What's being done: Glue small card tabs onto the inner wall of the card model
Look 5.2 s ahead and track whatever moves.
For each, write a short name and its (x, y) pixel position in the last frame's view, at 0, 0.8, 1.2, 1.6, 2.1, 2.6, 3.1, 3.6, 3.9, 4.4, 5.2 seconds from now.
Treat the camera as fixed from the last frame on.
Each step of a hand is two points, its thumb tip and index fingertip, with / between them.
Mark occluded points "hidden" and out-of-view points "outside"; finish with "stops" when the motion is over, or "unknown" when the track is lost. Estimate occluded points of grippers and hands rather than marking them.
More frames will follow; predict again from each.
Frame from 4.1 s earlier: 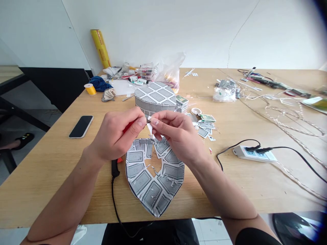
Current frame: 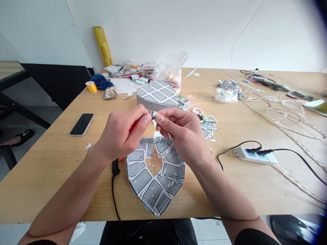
red-handled scissors: (134, 126) hidden hidden (130, 124) (132, 125) (133, 127) (132, 126) (131, 125) (130, 125) (135, 128) (137, 133)
small white card strip: (154, 119) (156, 118) (163, 114) (154, 117) (155, 119) (154, 120) (155, 118) (161, 115) (157, 117) stops
left hand: (149, 118)/(145, 131) (151, 120)/(144, 134) (155, 129)/(148, 140) (147, 115)/(143, 128) (148, 116)/(144, 130) (149, 119)/(144, 132) (150, 121)/(144, 134) (156, 127)/(151, 138) (147, 116)/(143, 130) (150, 119)/(145, 132) (153, 126)/(148, 137)
right hand: (154, 115)/(154, 117) (152, 119)/(155, 118) (161, 110)/(162, 111) (153, 115)/(154, 118) (154, 116)/(155, 119) (153, 117)/(154, 120) (154, 116)/(156, 118) (159, 113)/(161, 114) (155, 113)/(156, 116) (155, 115)/(156, 117) (159, 110)/(159, 113)

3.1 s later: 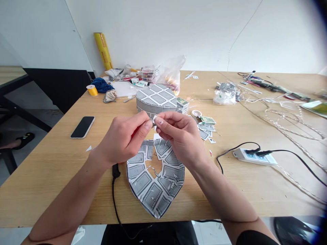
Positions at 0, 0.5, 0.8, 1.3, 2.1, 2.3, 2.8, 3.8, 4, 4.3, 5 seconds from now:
red-handled scissors: (132, 129) (131, 128) (130, 128) (135, 131) (137, 135) (128, 127) (126, 118) (131, 120) (134, 121) (132, 121) (138, 132)
small white card strip: (154, 121) (160, 119) (156, 120) (155, 120) (156, 119) (165, 112) (157, 117) (150, 119) (151, 120) (152, 120) (150, 122)
left hand: (149, 123)/(144, 137) (155, 130)/(150, 140) (147, 119)/(142, 133) (149, 122)/(145, 135) (152, 129)/(148, 140) (145, 120)/(141, 132) (144, 109)/(133, 123) (145, 114)/(141, 124) (149, 117)/(142, 125) (148, 119)/(143, 122) (146, 114)/(141, 130)
right hand: (153, 120)/(155, 121) (158, 116)/(159, 117) (154, 116)/(155, 119) (154, 118)/(155, 120) (158, 114)/(157, 116) (165, 109)/(166, 112) (156, 115)/(158, 115) (151, 123)/(154, 113) (151, 122)/(152, 114) (147, 123)/(151, 116) (150, 126)/(153, 123)

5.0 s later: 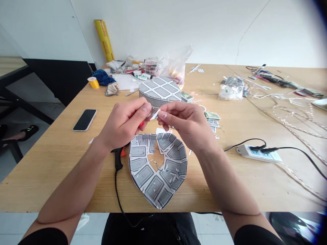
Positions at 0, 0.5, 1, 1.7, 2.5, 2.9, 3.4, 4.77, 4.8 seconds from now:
small white card strip: (155, 114) (154, 121) (155, 121) (154, 118) (162, 112) (157, 116) (158, 118) (168, 110) (168, 109)
left hand: (151, 105)/(145, 122) (154, 110)/(143, 128) (153, 115)/(143, 131) (152, 113)/(142, 131) (155, 116)/(144, 132) (154, 108)/(144, 127) (153, 111)/(144, 128) (155, 116)/(145, 130) (156, 117)/(146, 130)
right hand: (155, 117)/(158, 115) (155, 122)/(157, 118) (154, 125)/(158, 119) (154, 120)/(156, 117) (159, 116)/(161, 113) (155, 118)/(157, 116) (155, 120)/(157, 117) (167, 103)/(168, 107) (167, 104)/(168, 107)

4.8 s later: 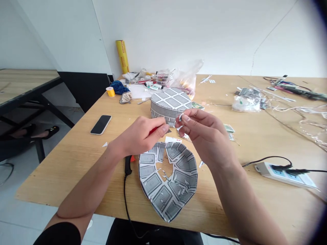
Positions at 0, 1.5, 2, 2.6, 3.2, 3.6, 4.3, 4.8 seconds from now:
red-handled scissors: hidden (112, 133) (137, 122) (152, 125) (152, 122) (150, 124) (149, 127) (149, 129)
small white card strip: (180, 121) (175, 118) (172, 118) (171, 121) (170, 122) (169, 125) (167, 132) (167, 136)
left hand: (168, 127)/(158, 139) (125, 112)/(120, 112) (146, 112)/(146, 109) (169, 123)/(164, 124) (164, 119)/(165, 121) (163, 120)/(163, 126) (165, 123)/(162, 133) (163, 128)/(162, 139)
right hand: (179, 116)/(180, 119) (175, 117)/(174, 116) (173, 117)/(172, 112) (169, 123)/(170, 122) (171, 120)/(172, 121) (168, 124)/(170, 123) (164, 132)/(168, 133) (165, 140)/(168, 137)

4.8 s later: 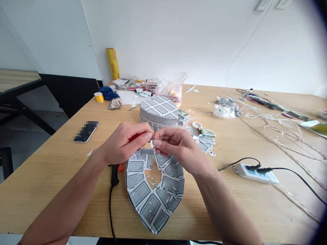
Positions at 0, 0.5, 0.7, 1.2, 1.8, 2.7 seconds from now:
red-handled scissors: (135, 137) (135, 138) (133, 138) (134, 148) (130, 134) (133, 136)
small white card strip: (152, 143) (153, 143) (152, 142) (163, 128) (157, 137) (151, 142)
left hand: (149, 135)/(149, 146) (148, 136)/(144, 147) (148, 136)/(143, 148) (152, 146)/(141, 156) (146, 129)/(142, 141) (148, 134)/(144, 145)
right hand: (150, 147)/(153, 144) (150, 147)/(154, 145) (150, 146)/(154, 143) (160, 129)/(163, 132) (153, 137)/(157, 136) (148, 145)/(152, 141)

